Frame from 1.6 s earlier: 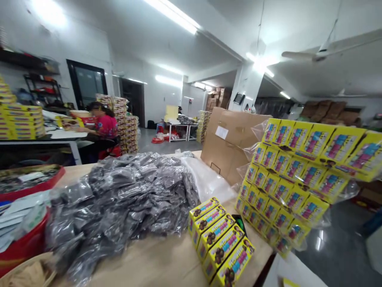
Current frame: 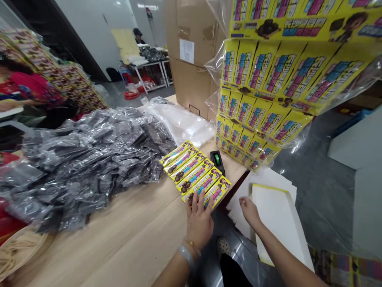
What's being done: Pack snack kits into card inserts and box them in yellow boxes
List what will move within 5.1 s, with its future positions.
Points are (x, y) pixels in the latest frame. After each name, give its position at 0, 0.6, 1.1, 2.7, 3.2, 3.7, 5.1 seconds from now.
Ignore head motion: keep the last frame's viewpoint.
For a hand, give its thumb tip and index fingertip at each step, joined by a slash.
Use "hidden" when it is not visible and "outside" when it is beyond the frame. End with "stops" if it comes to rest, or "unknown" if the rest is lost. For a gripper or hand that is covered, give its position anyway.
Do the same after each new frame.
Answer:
yellow snack kit box: (213, 196) (212, 192) (213, 197) (215, 200) (215, 200) (215, 200) (150, 285)
row of five yellow snack boxes: (191, 170) (191, 170) (191, 170) (191, 170) (191, 170) (191, 170) (113, 251)
white and yellow cardboard tray: (279, 225) (279, 225) (279, 225) outside outside (82, 255) (82, 255)
left hand: (211, 213)/(213, 196) (199, 209)/(204, 191) (204, 215)/(200, 198) unknown
right hand: (237, 193)/(234, 195) (232, 178)/(231, 181) (206, 208)/(209, 218) outside outside/(149, 281) (213, 239)/(213, 244) (68, 234)/(80, 236)

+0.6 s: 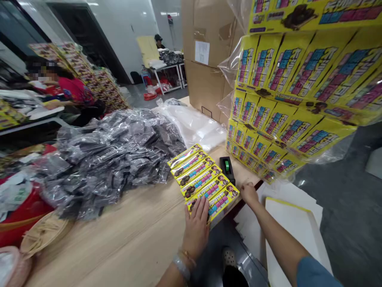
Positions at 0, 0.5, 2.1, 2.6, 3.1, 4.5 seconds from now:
yellow snack kit box: (218, 203) (219, 210) (221, 212) (221, 212) (221, 212) outside
row of five yellow snack boxes: (198, 175) (198, 175) (198, 175) (198, 175) (198, 175) (117, 250)
white and yellow cardboard tray: (294, 239) (294, 239) outside outside (80, 262) (80, 262)
left hand: (204, 220)/(209, 202) (208, 228)/(205, 209) unknown
right hand: (241, 188)/(241, 192) (210, 221)/(213, 232) outside outside (216, 257)/(216, 264) (80, 229)/(89, 232)

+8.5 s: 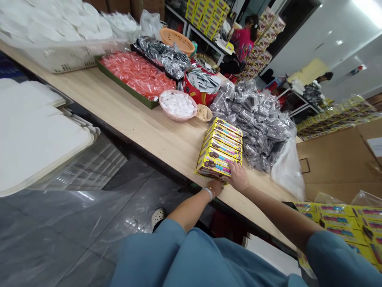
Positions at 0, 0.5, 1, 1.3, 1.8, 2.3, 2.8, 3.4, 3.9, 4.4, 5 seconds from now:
yellow snack kit box: (217, 167) (216, 167) (218, 169) (217, 168) (212, 161) (212, 160) (203, 166) (208, 173) hidden hidden hidden
row of five yellow snack boxes: (223, 140) (223, 140) (223, 142) (222, 143) (220, 140) (220, 140) (218, 141) (219, 146) (220, 142) (234, 139) (225, 143)
white and yellow cardboard tray: (212, 175) (214, 175) (217, 176) (217, 175) (214, 170) (216, 169) (216, 172) hidden hidden hidden hidden
clear plastic bag: hidden hidden hidden hidden hidden hidden hidden hidden (291, 160) (297, 162) (305, 185)
left hand: (222, 188)/(224, 184) (204, 174)/(208, 176) (208, 161)/(210, 156) (207, 161)/(206, 156) (223, 176)/(230, 169) (224, 170)/(233, 166) (227, 178)/(237, 169) (236, 137)/(232, 133) (231, 140)/(231, 133) (247, 140)/(258, 134) (310, 198)/(313, 204)
right hand: (221, 175)/(228, 165) (221, 177)/(226, 165) (230, 168)/(227, 173) (229, 186)/(228, 180) (219, 183)/(222, 177) (226, 184)/(220, 183) (225, 185)/(224, 179) (229, 167)/(236, 156) (278, 169)/(281, 172) (297, 169)/(293, 171) (310, 194)/(302, 198)

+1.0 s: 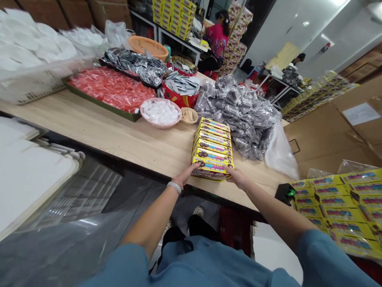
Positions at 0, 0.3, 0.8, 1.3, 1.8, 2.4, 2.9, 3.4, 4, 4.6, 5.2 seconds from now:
yellow snack kit box: (213, 167) (212, 167) (209, 160) (210, 159) (202, 167) (206, 170) hidden hidden hidden (212, 166) (212, 166)
row of five yellow snack boxes: (213, 140) (213, 141) (209, 138) (209, 138) (209, 140) (210, 144) (212, 139) (225, 135) (216, 141) stops
white and yellow cardboard tray: (211, 175) (211, 174) (208, 169) (211, 168) (210, 171) hidden hidden hidden hidden (242, 167) (242, 167)
clear plastic bag: hidden hidden hidden hidden hidden hidden (281, 144) (286, 145) (293, 165) (278, 170) (273, 173)
left hand: (200, 163)/(202, 157) (199, 162)/(198, 157) (218, 174)/(223, 165) (218, 167)/(226, 161) (222, 175)/(230, 164) (224, 133)/(220, 129) (220, 136)/(219, 130) (235, 134)/(244, 126) (300, 177)/(303, 181) (275, 151)/(272, 149) (278, 166)/(269, 166)
right hand: (222, 165)/(222, 170) (225, 182)/(224, 176) (217, 181)/(219, 174) (224, 180)/(218, 181) (222, 182)/(221, 176) (222, 163)/(227, 151) (271, 154)/(274, 156) (287, 151)/(283, 153) (299, 173)/(293, 179) (268, 172)/(262, 172) (276, 187)/(275, 180)

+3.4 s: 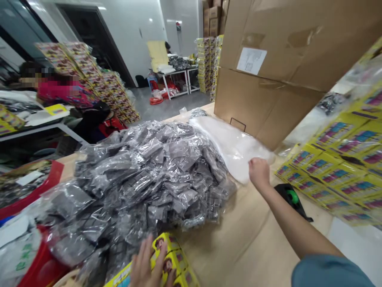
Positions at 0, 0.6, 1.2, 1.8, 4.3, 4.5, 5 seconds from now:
row of five yellow snack boxes: (160, 267) outside stops
clear plastic bag: (239, 151) (305, 260) outside outside outside outside (116, 247)
left hand: (170, 263)/(168, 237) outside outside outside unknown
right hand: (248, 164)/(248, 166) outside outside outside outside unknown

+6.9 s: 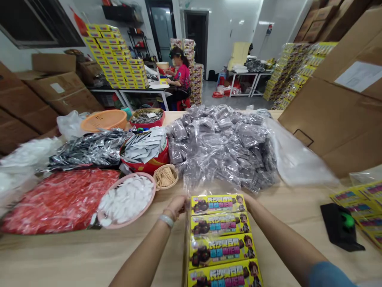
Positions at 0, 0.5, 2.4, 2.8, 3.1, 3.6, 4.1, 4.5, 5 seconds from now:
yellow snack kit box: hidden hidden outside (237, 250) (239, 257) stops
row of five yellow snack boxes: (222, 239) (219, 249) (222, 232) (222, 236) (222, 239) (221, 244) stops
clear plastic bag: (216, 187) (215, 206) (248, 279) (231, 225) outside (256, 230) (228, 242) (205, 243) (221, 236)
right hand: (229, 193)/(231, 197) (243, 222)/(240, 220) (329, 265)/(272, 239) (268, 200)/(264, 206) unknown

